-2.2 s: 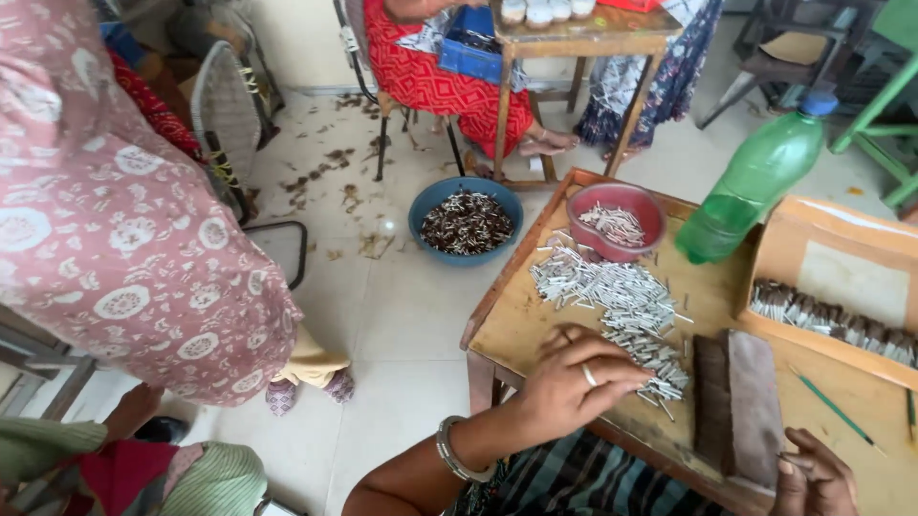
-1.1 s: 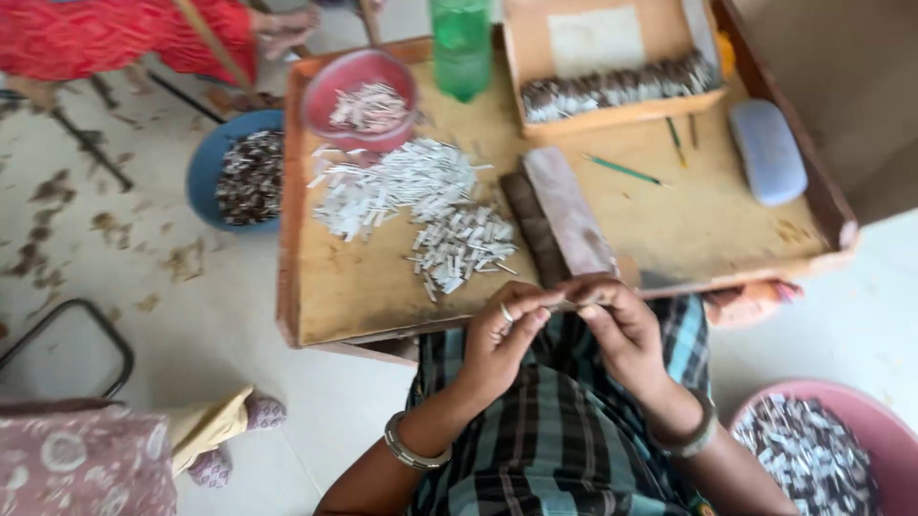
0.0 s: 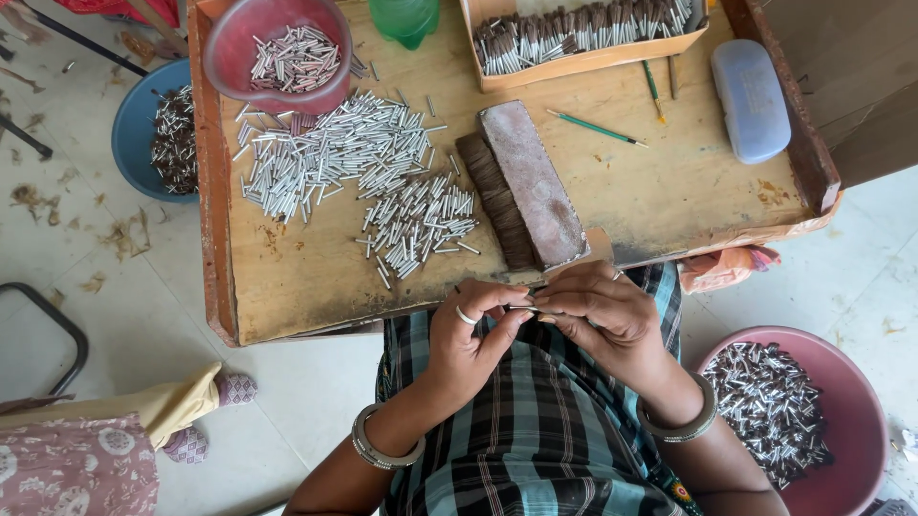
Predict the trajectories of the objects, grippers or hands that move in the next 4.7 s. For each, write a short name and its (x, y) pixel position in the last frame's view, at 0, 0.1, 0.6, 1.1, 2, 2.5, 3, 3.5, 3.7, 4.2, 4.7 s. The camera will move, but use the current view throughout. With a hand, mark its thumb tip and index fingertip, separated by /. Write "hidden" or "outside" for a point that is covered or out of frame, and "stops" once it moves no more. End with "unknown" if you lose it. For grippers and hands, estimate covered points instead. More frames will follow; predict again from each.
left hand: (526, 314)/(518, 293) (526, 313)/(516, 291) (532, 324)/(521, 294) (528, 326)/(522, 296) (467, 253)/(469, 224) (493, 262)/(484, 243) (507, 304)/(492, 280) (507, 304)/(496, 286) (507, 304)/(497, 291) (478, 372)/(467, 362) (491, 276)/(488, 222)
right hand: (548, 320)/(543, 304) (549, 325)/(548, 301) (551, 329)/(550, 310) (549, 327)/(547, 310) (478, 206)/(477, 178) (527, 292)/(523, 254) (516, 279)/(518, 254) (492, 272)/(504, 250) (487, 265)/(497, 248) (537, 264)/(532, 246) (529, 275)/(530, 261)

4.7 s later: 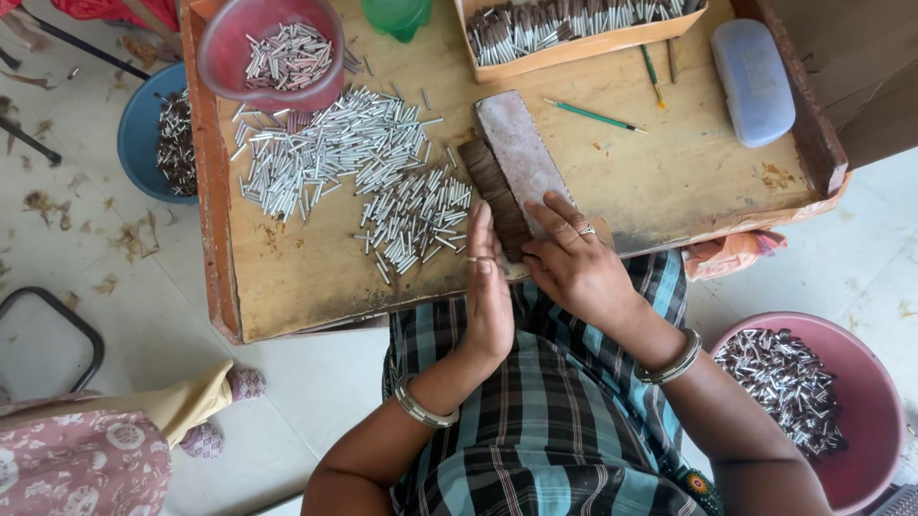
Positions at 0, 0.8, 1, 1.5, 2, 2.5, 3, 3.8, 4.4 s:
small brown leaf roll with white tip: hidden (517, 267) (518, 268) (549, 296) (515, 280) (552, 285) (537, 285) (527, 302) (542, 311)
left hand: (491, 266)/(488, 211) (519, 276)/(507, 209) (521, 275)/(507, 205) (537, 308)/(545, 280) (508, 293)/(518, 295) (356, 204)/(350, 199) (518, 292)/(527, 280) (523, 306)/(524, 288) (534, 315)/(525, 285)
right hand: (531, 264)/(532, 250) (528, 273)/(516, 244) (534, 263)/(529, 251) (555, 308)/(545, 295) (516, 311)/(520, 290) (537, 281)/(540, 273) (544, 289)/(544, 285) (542, 314)/(543, 298) (550, 330)/(557, 293)

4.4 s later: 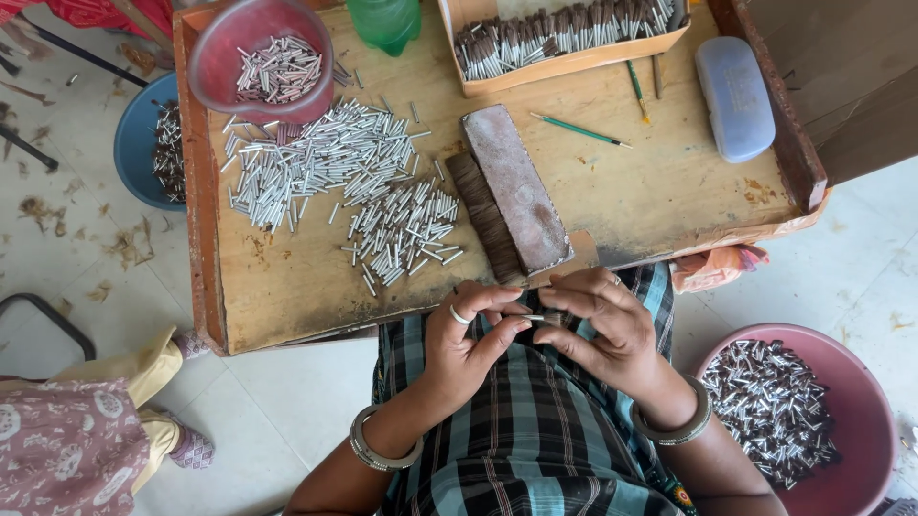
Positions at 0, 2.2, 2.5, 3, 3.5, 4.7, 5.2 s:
left hand: (523, 322)/(514, 293) (544, 297)/(548, 269) (530, 308)/(531, 282) (471, 279)/(480, 222) (505, 290)/(498, 236) (507, 299)/(514, 300) (442, 255)/(429, 237)
right hand: (538, 337)/(546, 300) (583, 249)/(574, 244) (566, 302)/(559, 292) (522, 275)/(525, 262) (529, 275)/(521, 250) (523, 333)/(525, 293) (521, 292)/(522, 284)

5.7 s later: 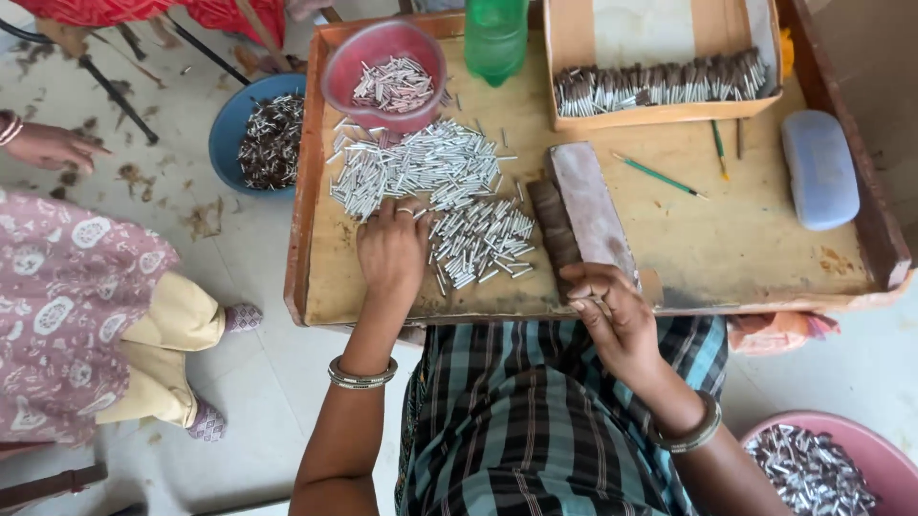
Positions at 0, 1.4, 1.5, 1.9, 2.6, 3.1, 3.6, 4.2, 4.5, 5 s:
small brown leaf roll with white tip: (585, 297) (581, 330) (578, 332) (579, 337) (590, 330) (588, 337) (593, 338) hidden hidden hidden
left hand: (428, 219)/(417, 213) (569, 329)/(575, 313) (570, 333)/(575, 317) (577, 344)/(572, 312) (576, 334)/(569, 298) (586, 345)/(580, 310) (592, 348)/(587, 313) (538, 278)/(534, 244) (542, 293)/(536, 255) (561, 301)/(567, 237)
right hand: (575, 301)/(577, 292) (594, 335)/(596, 324) (590, 340)/(593, 327) (594, 356)/(597, 333) (608, 359)/(619, 333) (602, 349)/(604, 334) (605, 347)/(609, 336) (586, 309)/(590, 290) (579, 292)/(583, 284) (574, 296)/(571, 278)

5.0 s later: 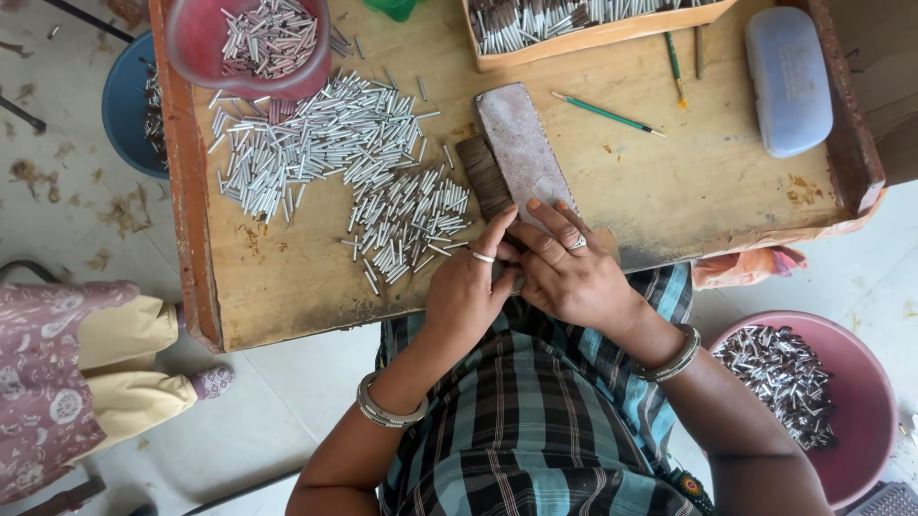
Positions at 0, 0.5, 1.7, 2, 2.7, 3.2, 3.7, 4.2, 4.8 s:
small brown leaf roll with white tip: (515, 275) (548, 314) (549, 287) (537, 301) (527, 322) (535, 328) (536, 324) hidden hidden
left hand: (516, 275)/(512, 207) (537, 325)/(547, 301) (394, 224)/(389, 221) (524, 310)/(531, 296) (524, 323)/(520, 308) (531, 331)/(518, 295) (530, 328)/(516, 285) (467, 269)/(441, 231) (516, 278)/(511, 212)
right hand: (527, 271)/(522, 253) (553, 320)/(544, 308) (538, 287)/(538, 283) (547, 303)/(547, 301) (547, 332)/(547, 318) (551, 344)/(552, 319) (552, 336)/(553, 319) (529, 273)/(534, 264) (524, 279)/(518, 254)

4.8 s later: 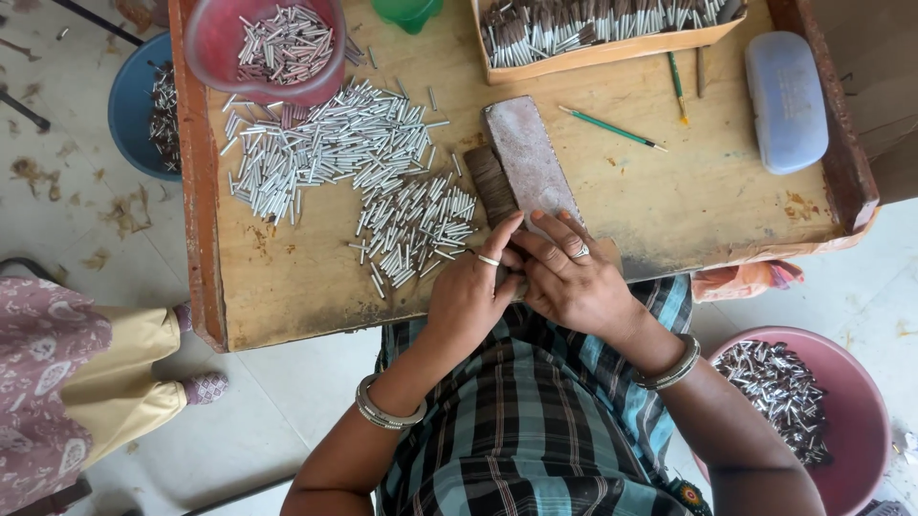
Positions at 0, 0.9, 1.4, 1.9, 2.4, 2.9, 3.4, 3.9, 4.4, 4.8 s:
small brown leaf roll with white tip: (516, 280) (521, 295) (577, 259) (595, 215) (577, 286) (578, 300) (539, 323) (535, 335) (535, 346) (545, 354)
left hand: (520, 281)/(518, 215) (516, 304)/(524, 305) (350, 274)/(284, 231) outside (299, 221)/(291, 213) (367, 222)/(358, 221) (526, 334)/(528, 320) (524, 337)/(525, 326) (536, 349)/(529, 329) (541, 358)/(532, 332)
right hand: (528, 282)/(523, 257) (524, 340)/(532, 301) (565, 253)/(571, 259) (591, 223)/(593, 227) (567, 275)/(571, 274) (572, 299)/(572, 295) (554, 331)/(553, 326) (550, 343)/(548, 332) (554, 364)/(556, 340) (561, 371)/(562, 348)

